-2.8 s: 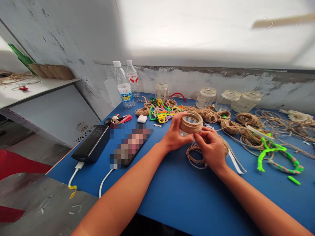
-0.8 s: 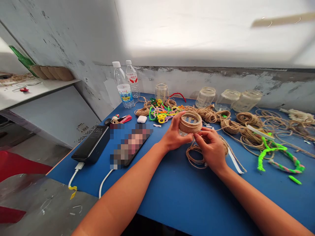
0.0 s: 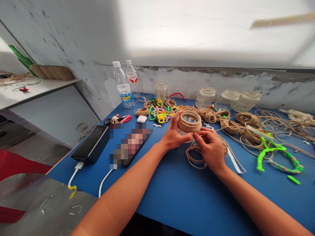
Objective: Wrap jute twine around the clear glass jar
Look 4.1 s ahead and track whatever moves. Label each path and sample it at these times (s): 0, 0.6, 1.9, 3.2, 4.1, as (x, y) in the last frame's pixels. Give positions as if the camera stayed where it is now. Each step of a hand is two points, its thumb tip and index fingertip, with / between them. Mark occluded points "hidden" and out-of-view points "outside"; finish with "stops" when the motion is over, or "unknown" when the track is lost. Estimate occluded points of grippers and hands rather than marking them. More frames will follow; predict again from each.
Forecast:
left hand: (192, 136)/(183, 112) (193, 135)/(179, 110) (199, 134)/(189, 117) (194, 134)/(186, 116) (196, 134)/(187, 115)

